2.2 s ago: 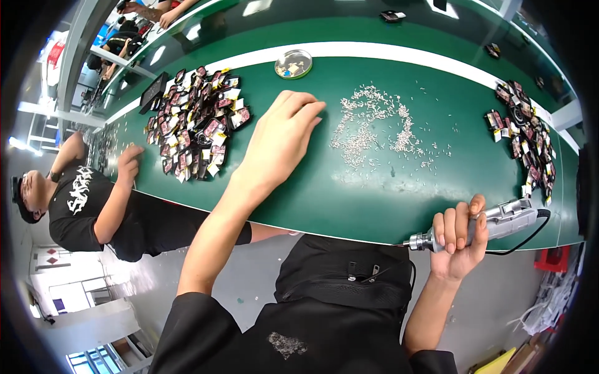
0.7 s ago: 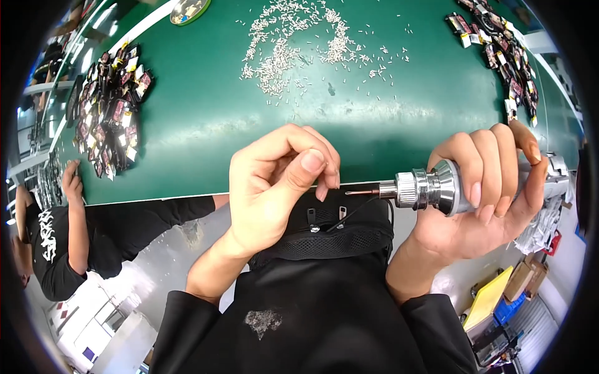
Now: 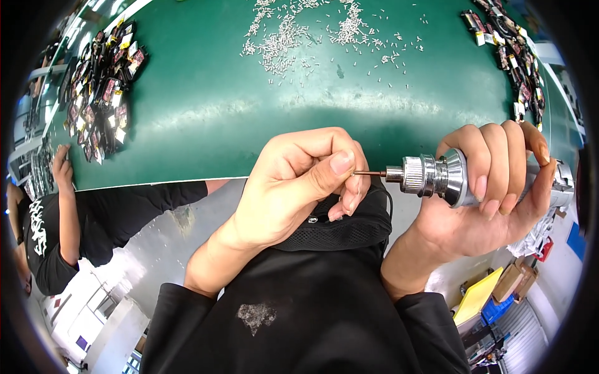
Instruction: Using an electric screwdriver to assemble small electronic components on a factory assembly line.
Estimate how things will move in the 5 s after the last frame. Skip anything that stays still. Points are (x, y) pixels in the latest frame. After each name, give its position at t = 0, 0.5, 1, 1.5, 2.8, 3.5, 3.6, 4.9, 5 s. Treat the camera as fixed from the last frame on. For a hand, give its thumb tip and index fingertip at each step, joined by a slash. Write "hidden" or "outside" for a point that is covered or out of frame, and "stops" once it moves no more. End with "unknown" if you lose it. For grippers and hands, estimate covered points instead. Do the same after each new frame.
silver electric screwdriver: (487, 179) (489, 173) (492, 179) (491, 152) (466, 182) (442, 189) (442, 187) (524, 110) (526, 109)
black electronic module with battery: hidden hidden hidden hidden (374, 133) (396, 141) (396, 140) (384, 141) (384, 140)
left hand: (349, 145)/(346, 187) (361, 136)/(350, 186) (373, 157)/(369, 182) (257, 30)/(261, 37) (319, 153)/(358, 123) (356, 167)/(379, 135) (358, 170)/(381, 137) (349, 162)/(373, 132) (352, 166)/(371, 134)
right hand: (556, 170)/(545, 160) (549, 161)/(539, 154) (548, 168)/(538, 161) (514, 132)/(504, 129) (473, 168)/(462, 167) (414, 174)/(407, 171) (414, 176)/(408, 172) (510, 85)/(491, 95) (490, 85)/(483, 88)

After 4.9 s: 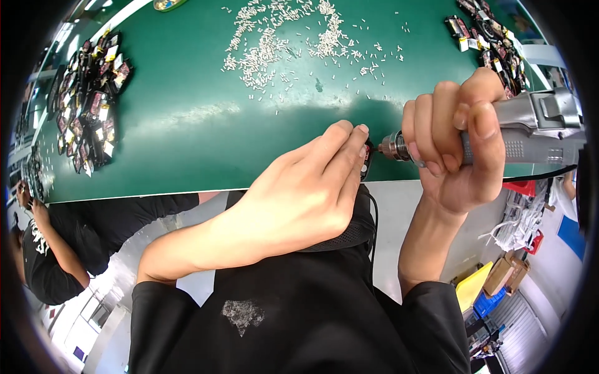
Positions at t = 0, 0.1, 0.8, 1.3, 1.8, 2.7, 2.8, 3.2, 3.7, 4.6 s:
silver electric screwdriver: (501, 136) (503, 134) (466, 157) (468, 166) (476, 188) (467, 199) (468, 193) (460, 166) (454, 161) (423, 205)
black electronic module with battery: outside outside outside outside outside outside outside outside outside (355, 152)
left hand: (333, 177)/(355, 149) (335, 180)/(354, 150) (162, 57)/(159, 30) (211, 14)/(208, 9) (312, 159)/(310, 169) (345, 189)/(339, 197) (345, 181)/(342, 187) outside outside (336, 157)/(363, 135)
right hand: (488, 113)/(468, 121) (467, 112)/(461, 113) (468, 139)/(454, 137) (471, 150)/(458, 151) (518, 165)/(513, 165) (526, 185)/(514, 179) (526, 179)/(514, 172) (475, 145)/(465, 147) (449, 142)/(438, 143) (410, 199)/(403, 198)

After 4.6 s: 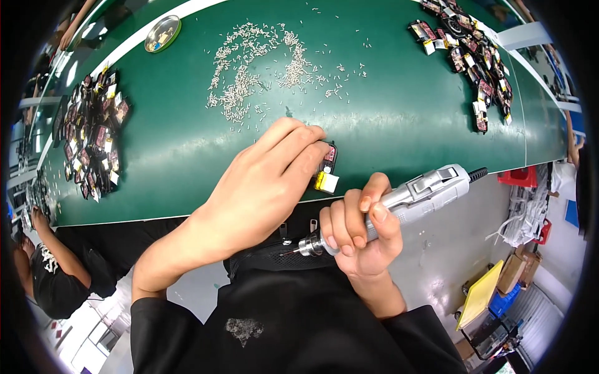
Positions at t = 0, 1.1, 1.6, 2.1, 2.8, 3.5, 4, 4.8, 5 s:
silver electric screwdriver: (391, 209) (438, 152) (431, 146) (432, 168) (434, 168) (427, 151) (421, 150) (444, 159) (442, 158)
black electronic module with battery: (327, 166) (343, 182) (346, 182) (349, 177) (351, 178) (351, 179) (352, 175) (49, 128) hidden
left hand: (307, 173)/(327, 150) (308, 190)/(328, 161) (313, 189)/(330, 161) (318, 195)/(332, 163) (321, 198)/(337, 160) (311, 197)/(330, 159) (316, 190)/(335, 157) (82, 123)/(72, 110) (143, 70)/(141, 52)
right hand: (377, 204)/(370, 204) (499, 134)/(459, 127) (498, 123)/(458, 126) (503, 161)/(470, 154) (502, 153)/(473, 147) (499, 129)/(457, 129) (460, 123)/(416, 137) (453, 142)/(442, 139) (441, 138)/(432, 140)

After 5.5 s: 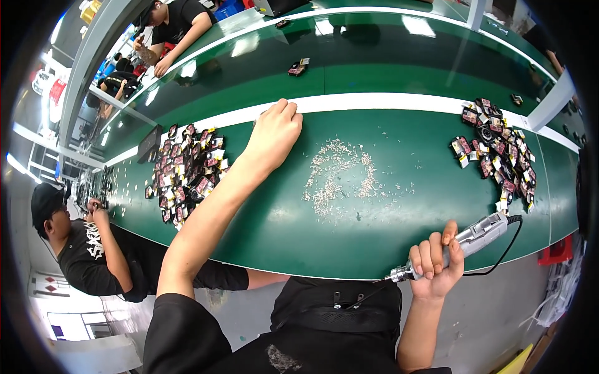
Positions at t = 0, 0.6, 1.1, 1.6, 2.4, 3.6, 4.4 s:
silver electric screwdriver: (454, 250) (448, 257) (431, 280) (432, 282) (438, 263) (420, 285) (433, 285)
black electronic module with battery: (299, 67) hidden hidden hidden (264, 79) (380, 255) (378, 258)
left hand: (293, 123)/(292, 121) (329, 242)/(330, 240) (345, 272)/(350, 278) (356, 275)/(355, 280) (266, 86)/(253, 85) (356, 263)/(381, 246) (357, 271)/(375, 254)
right hand: (456, 239)/(449, 241) (464, 238)/(454, 240) (475, 263)/(461, 262) (473, 266)/(459, 264) (440, 247)/(432, 251) (408, 282)/(405, 281) (442, 280)/(430, 276)

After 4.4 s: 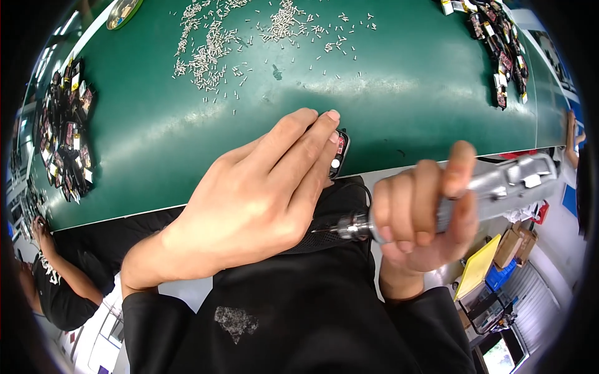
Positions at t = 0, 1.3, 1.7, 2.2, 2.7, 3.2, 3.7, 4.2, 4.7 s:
silver electric screwdriver: (459, 204) (513, 140) (512, 171) (459, 135) (462, 144) (491, 205) (477, 199) (474, 202) (475, 187)
black electronic module with battery: (338, 153) (334, 149) (92, 113) hidden hidden hidden hidden hidden hidden
left hand: (297, 171)/(324, 137) (297, 173)/(323, 136) (100, 134)/(83, 104) (155, 37)/(154, 17) (168, 37)/(160, 36) (289, 191)/(297, 191) (310, 204)/(321, 209) (316, 198)/(313, 216) (333, 189)/(330, 194)
right hand: (476, 196)/(451, 185) (518, 114)/(472, 102) (537, 172)/(516, 147) (462, 118)/(443, 117) (463, 122)/(447, 126) (561, 191)/(551, 184) (555, 185)/(541, 181) (553, 190)/(539, 184) (539, 167)/(527, 164)

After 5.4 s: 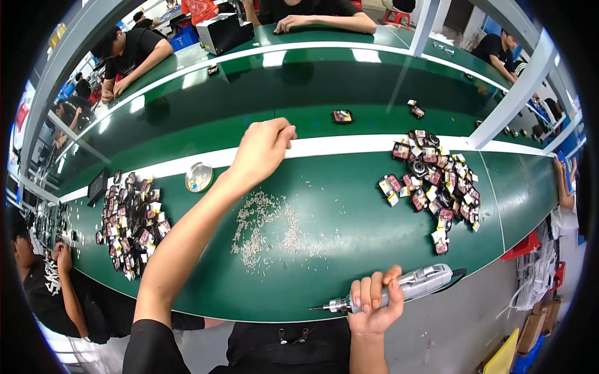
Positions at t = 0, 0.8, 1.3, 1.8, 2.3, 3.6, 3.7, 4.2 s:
silver electric screwdriver: (398, 290) (399, 295) (376, 320) (375, 317) (409, 295) (419, 303) (409, 296) (392, 290)
black electronic module with battery: (343, 117) (356, 191) (342, 293) (347, 297) (343, 298) (184, 239) (129, 216) hidden
left hand: (293, 134)/(288, 138) (348, 199)/(357, 177) (328, 295)/(339, 284) (325, 303)/(342, 290) (320, 311)/(338, 291) (191, 249)/(186, 232) (137, 222)/(130, 208) (229, 209)/(230, 200)
right hand: (397, 277)/(389, 280) (400, 285)/(393, 288) (366, 319)/(363, 319) (361, 310)/(357, 310) (454, 282)/(426, 286) (439, 295)/(434, 290) (421, 285)/(415, 285) (404, 274)/(396, 278)

